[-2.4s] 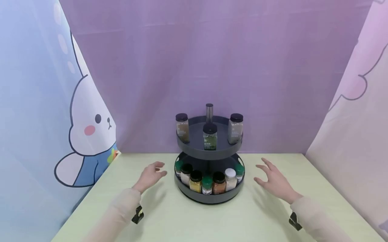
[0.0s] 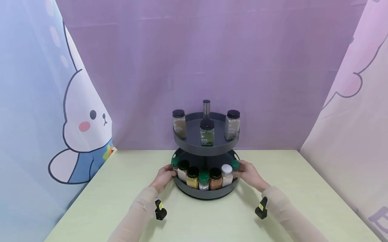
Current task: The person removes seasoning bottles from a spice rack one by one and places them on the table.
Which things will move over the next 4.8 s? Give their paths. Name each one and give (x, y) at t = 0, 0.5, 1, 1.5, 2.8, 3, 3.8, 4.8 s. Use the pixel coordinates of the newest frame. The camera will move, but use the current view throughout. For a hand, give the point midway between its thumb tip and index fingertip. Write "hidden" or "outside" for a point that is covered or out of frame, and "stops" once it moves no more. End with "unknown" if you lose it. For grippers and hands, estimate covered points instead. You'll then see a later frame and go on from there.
small green-capped spice bottle: (235, 168) (235, 167) (237, 162) (246, 155) (265, 163) (266, 165) (271, 168) (271, 169)
right hand: (232, 167) (232, 166) (235, 158) (245, 151) (264, 160) (266, 161) (270, 165) (272, 166)

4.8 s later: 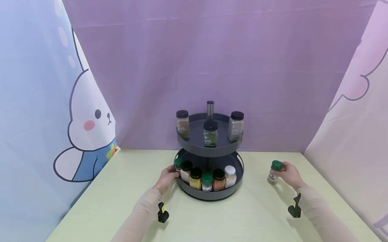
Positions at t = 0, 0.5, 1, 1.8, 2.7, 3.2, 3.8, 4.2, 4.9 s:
right hand: (275, 168) (276, 169) (276, 169) (273, 154) (243, 165) (236, 170) (227, 177) stops

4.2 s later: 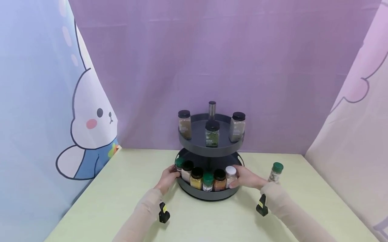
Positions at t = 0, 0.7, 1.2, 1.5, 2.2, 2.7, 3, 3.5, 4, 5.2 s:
white-capped jar of white seasoning: (231, 177) (231, 176) (231, 177) (231, 177) (232, 175) (235, 170) (238, 166) (245, 166) (252, 170) (271, 182)
right hand: (227, 179) (226, 180) (227, 180) (227, 180) (227, 178) (232, 170) (235, 165) (242, 166) (249, 169) (269, 182)

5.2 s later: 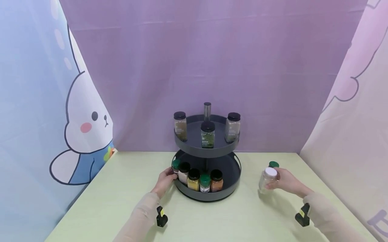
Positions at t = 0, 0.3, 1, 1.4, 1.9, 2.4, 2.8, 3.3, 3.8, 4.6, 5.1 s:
white-capped jar of white seasoning: (267, 181) (272, 182) (281, 183) stops
right hand: (265, 181) (269, 182) (278, 183) (280, 183) (281, 181) (281, 180) (281, 180) (282, 179) (281, 178) (277, 157) (260, 159)

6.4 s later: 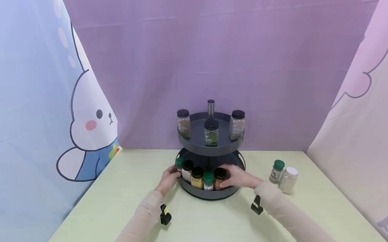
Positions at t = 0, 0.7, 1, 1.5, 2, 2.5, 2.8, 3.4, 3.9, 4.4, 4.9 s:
black-capped jar of red-brown spice: (220, 179) (221, 178) (223, 177) (236, 169) (257, 170) (271, 176) (281, 181) (299, 190) (304, 192) stops
right hand: (217, 178) (215, 179) (217, 177) (231, 169) (252, 170) (267, 176) (277, 182) (294, 190) (300, 192) stops

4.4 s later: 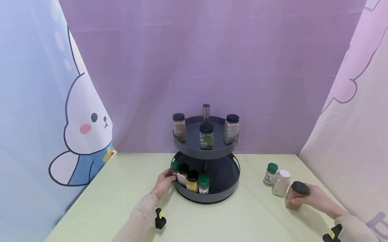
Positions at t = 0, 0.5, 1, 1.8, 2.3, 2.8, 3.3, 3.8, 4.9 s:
right hand: (293, 196) (291, 195) (292, 194) (292, 193) (292, 193) (292, 193) (291, 192) (293, 186) (271, 170)

